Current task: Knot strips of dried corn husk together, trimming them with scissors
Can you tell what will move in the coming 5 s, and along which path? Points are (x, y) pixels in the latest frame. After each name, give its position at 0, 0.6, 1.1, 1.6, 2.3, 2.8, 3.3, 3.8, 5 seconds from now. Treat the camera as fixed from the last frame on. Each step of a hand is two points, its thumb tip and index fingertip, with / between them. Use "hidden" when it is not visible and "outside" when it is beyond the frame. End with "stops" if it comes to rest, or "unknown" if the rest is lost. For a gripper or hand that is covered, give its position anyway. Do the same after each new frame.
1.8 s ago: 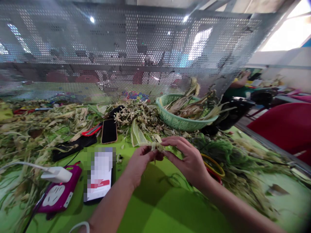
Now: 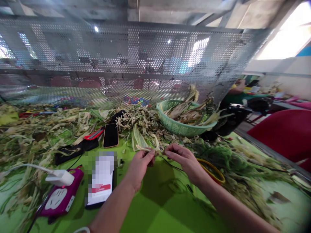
knotted corn husk strips: (157, 152) (163, 158) (163, 165) (174, 174) (160, 154) (159, 152) (160, 154) (161, 156) (157, 156)
left hand: (156, 149)/(156, 155) (166, 161)/(168, 165) (169, 171)/(169, 175) (180, 183)/(178, 190) (160, 153)/(159, 160) (160, 154)/(161, 154) (164, 158)/(162, 155) (166, 161)/(167, 158) (159, 156)/(161, 160)
right hand: (165, 151)/(166, 155) (165, 151)/(166, 147) (160, 158)/(162, 160) (169, 149)/(170, 149) (165, 153)/(165, 149) (166, 151)/(166, 151) (167, 151)/(169, 155) (165, 153)/(163, 155) (163, 156)/(159, 154)

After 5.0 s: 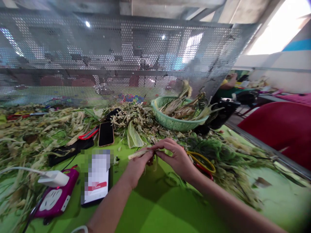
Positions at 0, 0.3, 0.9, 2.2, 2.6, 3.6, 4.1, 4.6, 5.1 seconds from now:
left hand: (154, 151)/(156, 155) (152, 149)/(154, 148) (151, 149)/(153, 146) (152, 154)/(157, 154) (154, 152)/(156, 154) (159, 154)/(159, 154) (154, 148)/(152, 150) (150, 147)/(149, 149) (152, 149)/(155, 151)
right hand: (157, 151)/(153, 149) (158, 148)/(160, 147) (157, 147)/(158, 146) (156, 150)/(158, 150) (156, 149)/(157, 149) (160, 144)/(160, 143) (156, 151)/(158, 155) (158, 152)/(162, 156) (157, 149)/(156, 147)

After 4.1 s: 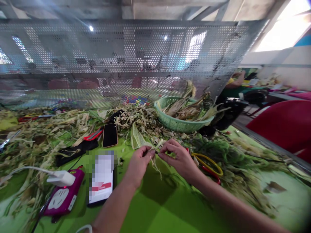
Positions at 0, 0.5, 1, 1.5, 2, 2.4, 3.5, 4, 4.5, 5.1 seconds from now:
knotted corn husk strips: (156, 150) (154, 149) (157, 151) (157, 153) (156, 154) (155, 154) (154, 153) (156, 155) (154, 152) (150, 153)
left hand: (157, 150)/(156, 151) (154, 148)/(152, 150) (156, 151)/(158, 153) (160, 154)/(159, 156) (156, 150)/(155, 152) (156, 150)/(154, 153) (154, 149)/(153, 153) (157, 151)/(155, 153) (153, 148)/(153, 151) (152, 147)/(149, 149)
right hand: (159, 153)/(162, 156) (161, 154)/(166, 157) (160, 151)/(160, 148) (163, 149)/(162, 146) (159, 153)/(160, 154) (158, 154)/(159, 156) unknown

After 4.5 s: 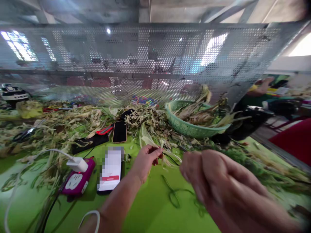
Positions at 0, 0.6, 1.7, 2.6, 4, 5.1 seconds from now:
knotted corn husk strips: (163, 153) (159, 153) (154, 150) (168, 152) (166, 153) (161, 155)
left hand: (163, 148)/(161, 151) (161, 148)/(158, 149) (158, 144)/(156, 146) (168, 151)/(165, 152) (170, 157)/(168, 158) (163, 159)/(160, 162)
right hand: (216, 204)/(194, 214) (167, 158)/(161, 154) (165, 165)/(158, 161) (173, 149)/(177, 151) (168, 153)/(171, 155) (167, 158)/(165, 158)

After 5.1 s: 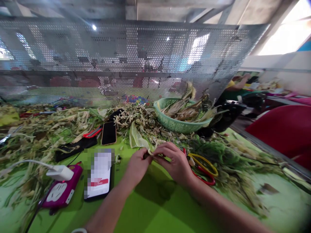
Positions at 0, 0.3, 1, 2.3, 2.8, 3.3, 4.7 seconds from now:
knotted corn husk strips: (150, 153) (150, 154) (155, 148) (152, 151) (153, 152) (152, 153) (153, 155)
left hand: (152, 157)/(150, 160) (156, 160)/(157, 162) (153, 150)/(154, 159) (149, 155)/(152, 149) (153, 150)/(152, 150) (153, 149)/(153, 151) (153, 155)/(153, 152)
right hand: (155, 155)/(153, 155) (155, 154)/(155, 154) (156, 154)/(157, 152) (155, 152)/(155, 153) (157, 150)/(158, 152) (157, 152)/(156, 152) (156, 158)/(153, 149)

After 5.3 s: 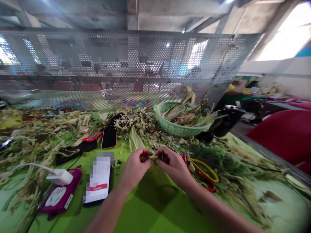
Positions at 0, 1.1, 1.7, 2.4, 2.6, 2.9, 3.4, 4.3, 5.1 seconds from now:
left hand: (152, 160)/(152, 156) (144, 162)/(145, 161) (153, 159)/(155, 161) (154, 156)/(156, 156) (153, 155)/(154, 159) (154, 156)/(153, 161) (151, 153)/(150, 155) (153, 157)/(154, 160) (160, 164)/(160, 166)
right hand: (158, 160)/(157, 158) (162, 159)/(160, 155) (163, 155)/(157, 152) (167, 148)/(167, 143) (162, 154)/(157, 150) (161, 154)/(159, 154) (164, 149)/(164, 145) (159, 152)/(156, 154) (157, 156)/(156, 150)

